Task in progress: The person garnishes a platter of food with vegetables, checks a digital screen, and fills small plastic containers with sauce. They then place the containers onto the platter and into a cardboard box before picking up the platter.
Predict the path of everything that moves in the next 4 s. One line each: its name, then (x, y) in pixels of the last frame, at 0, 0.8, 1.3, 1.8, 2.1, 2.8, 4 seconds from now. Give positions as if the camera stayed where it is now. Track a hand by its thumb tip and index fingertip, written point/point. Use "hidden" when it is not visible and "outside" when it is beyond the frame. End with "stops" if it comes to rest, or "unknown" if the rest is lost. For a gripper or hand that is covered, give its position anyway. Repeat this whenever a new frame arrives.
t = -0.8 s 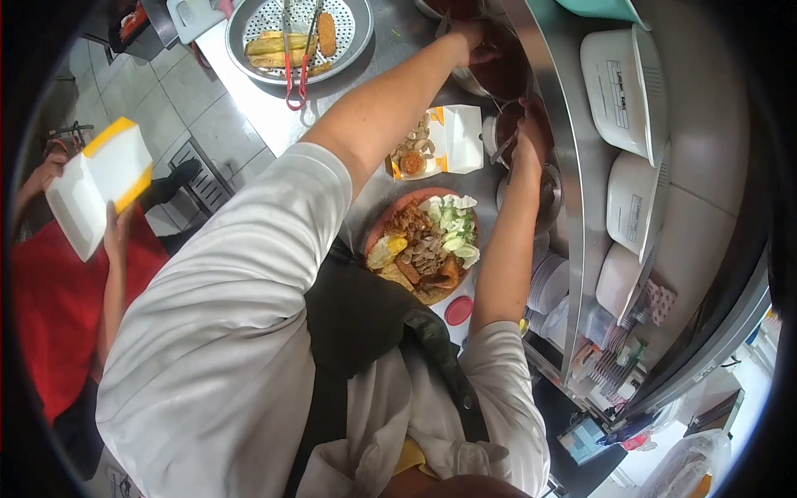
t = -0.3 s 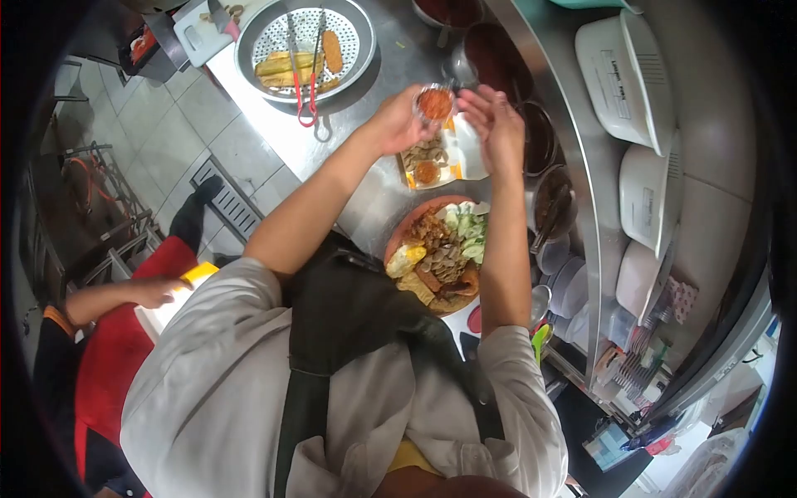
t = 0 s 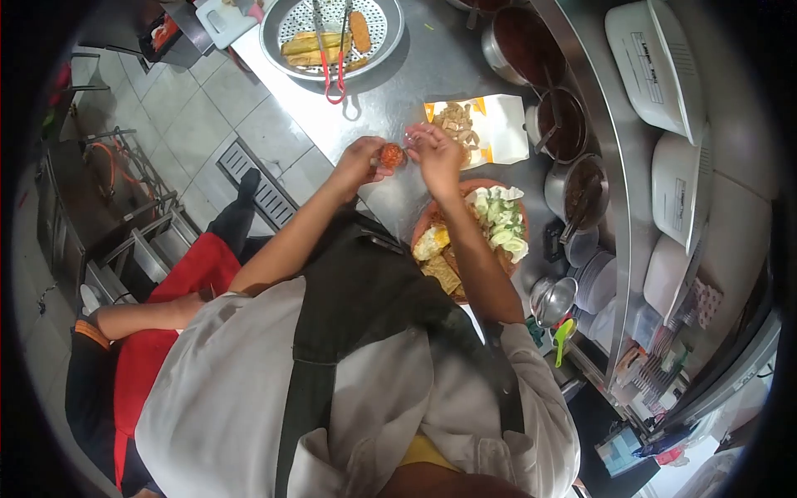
small clear plastic cup of red sauce: (391, 156) (384, 160) (384, 163) (382, 164) (387, 157) (421, 184) (446, 193)
left hand: (379, 143)/(387, 145) (374, 152)/(375, 147) (382, 163)/(379, 152) (380, 160)/(374, 152) (378, 151)/(373, 146) (407, 171)/(403, 167) (472, 251)/(469, 237)
right hand: (417, 136)/(413, 125) (400, 155)/(398, 143) (392, 159)/(397, 150) (396, 158)/(392, 150) (398, 155)/(403, 139) (422, 177)/(424, 174) (494, 305)/(496, 295)

